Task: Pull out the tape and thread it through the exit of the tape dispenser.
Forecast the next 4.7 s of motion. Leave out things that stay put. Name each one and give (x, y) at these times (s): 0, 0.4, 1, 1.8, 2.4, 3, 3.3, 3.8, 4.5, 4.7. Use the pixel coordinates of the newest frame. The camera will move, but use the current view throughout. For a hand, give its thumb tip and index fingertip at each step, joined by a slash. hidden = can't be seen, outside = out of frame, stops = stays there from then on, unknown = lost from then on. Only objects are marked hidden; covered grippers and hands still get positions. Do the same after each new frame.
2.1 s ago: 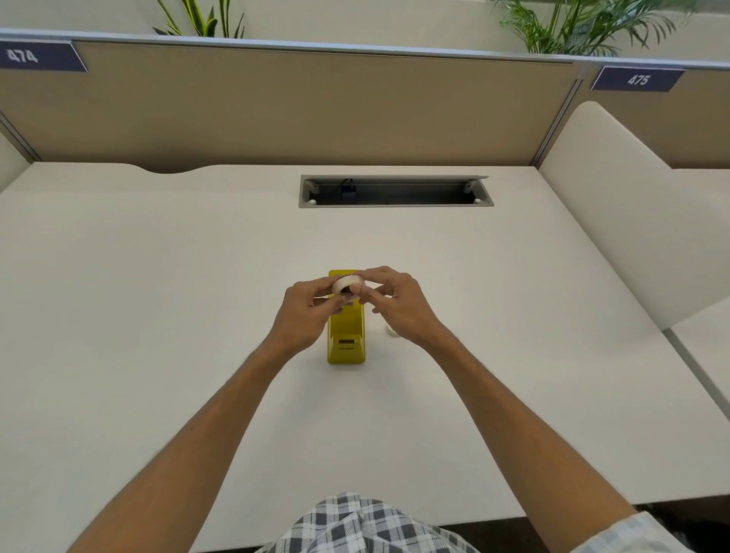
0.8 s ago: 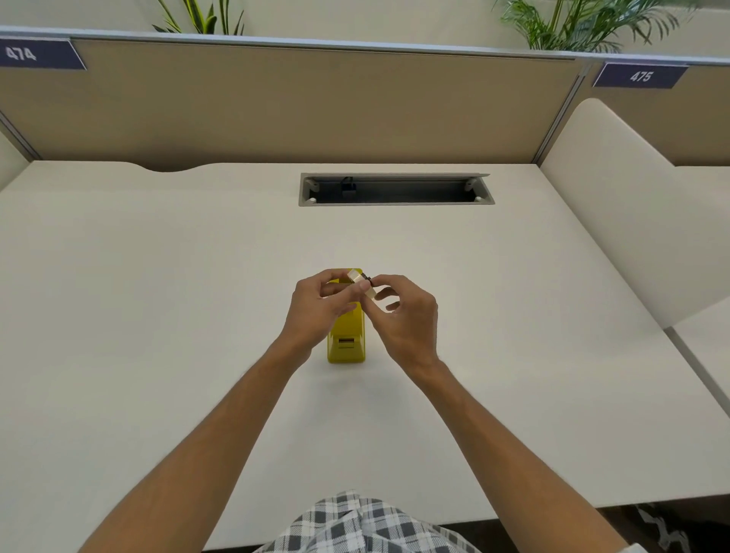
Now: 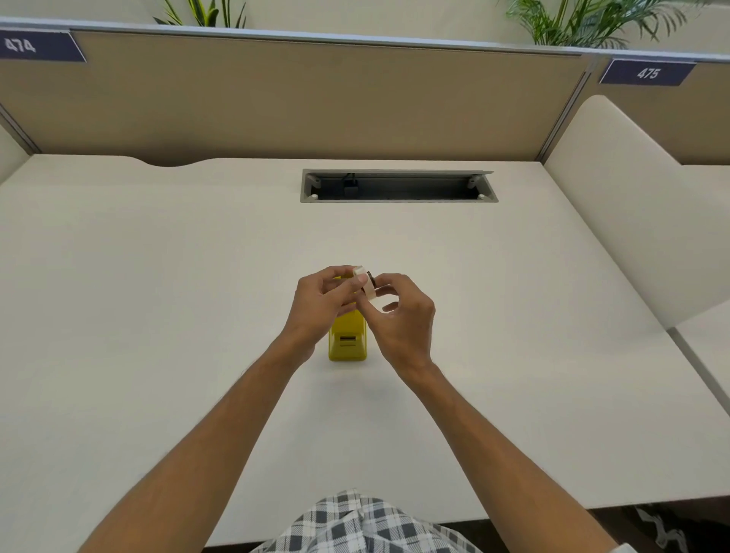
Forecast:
clear tape roll on black core: (364, 282) (362, 282) (356, 285) (350, 281) (349, 287) (350, 284) (349, 285) stops
left hand: (364, 278)/(362, 269) (368, 293)/(359, 271) (359, 290)/(354, 266) (352, 288)/(352, 263) (352, 294)/(352, 271) (356, 290)/(355, 272) (354, 290)/(354, 272) (352, 294)/(355, 280) stops
right hand: (359, 288)/(371, 283) (349, 294)/(367, 287) (351, 292)/(360, 294) (349, 291)/(354, 290) (348, 294)/(353, 297) (352, 293)/(357, 295) (351, 295)/(356, 294) (349, 300)/(355, 293) (346, 300)/(350, 290) (351, 294)/(350, 292)

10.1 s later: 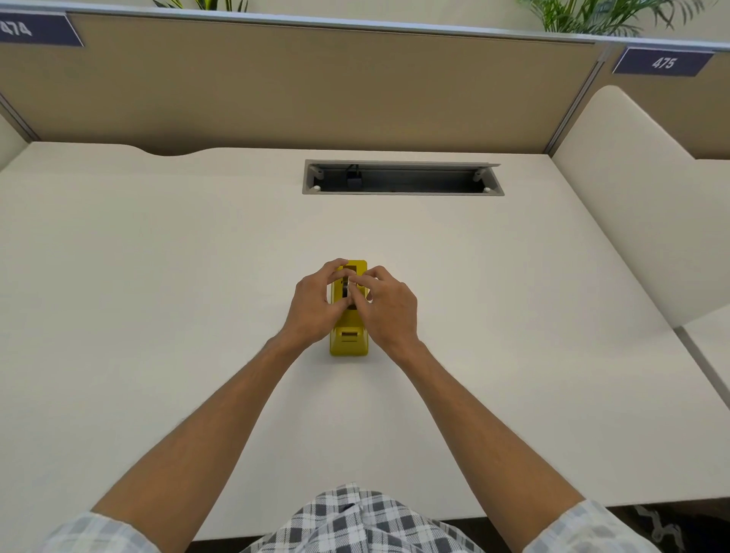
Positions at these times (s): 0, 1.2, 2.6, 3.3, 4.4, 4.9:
left hand: (352, 294)/(348, 260) (354, 295)/(348, 264) (352, 298)/(359, 279) stops

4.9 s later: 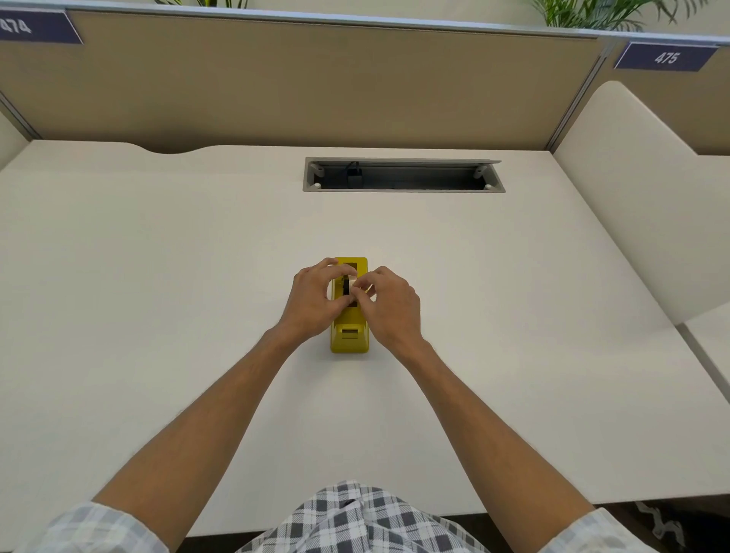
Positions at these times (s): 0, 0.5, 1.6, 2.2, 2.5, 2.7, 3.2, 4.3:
left hand: (357, 293)/(357, 275) (357, 294)/(358, 275) (350, 300)/(352, 267) (336, 301)/(348, 266) (336, 300)/(345, 264) (336, 299)/(346, 264) stops
right hand: (355, 284)/(355, 287) (360, 283)/(356, 282) (356, 291)/(354, 292) (357, 303)/(356, 303) (356, 305)/(355, 307) (355, 307)/(355, 309) (361, 316)/(362, 318) (355, 338)/(359, 340)

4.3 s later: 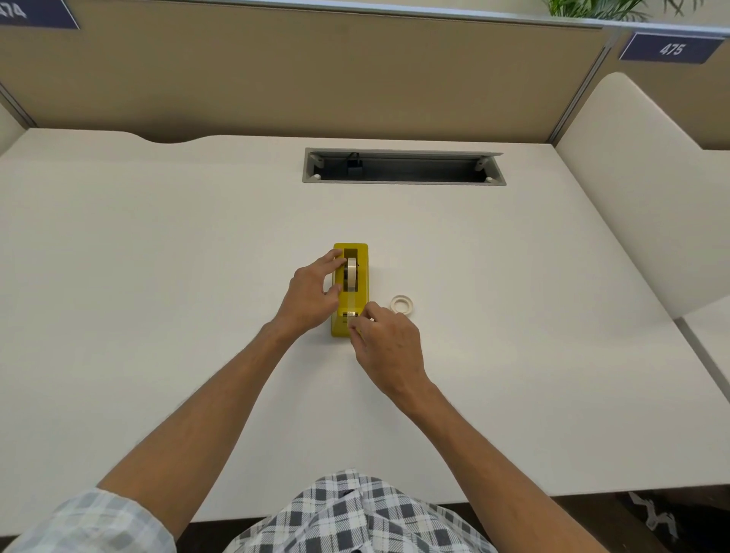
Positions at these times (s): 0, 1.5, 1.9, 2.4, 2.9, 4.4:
left hand: (338, 285)/(342, 256) (344, 322)/(342, 304) (346, 324)/(342, 305) (347, 325)/(341, 307) (347, 326)/(342, 305) (336, 322)/(329, 285)
right hand: (354, 329)/(358, 330) (357, 326)/(359, 325) (354, 332)/(356, 327) (355, 319)/(361, 307) (352, 322)/(361, 308) (364, 316)/(375, 281)

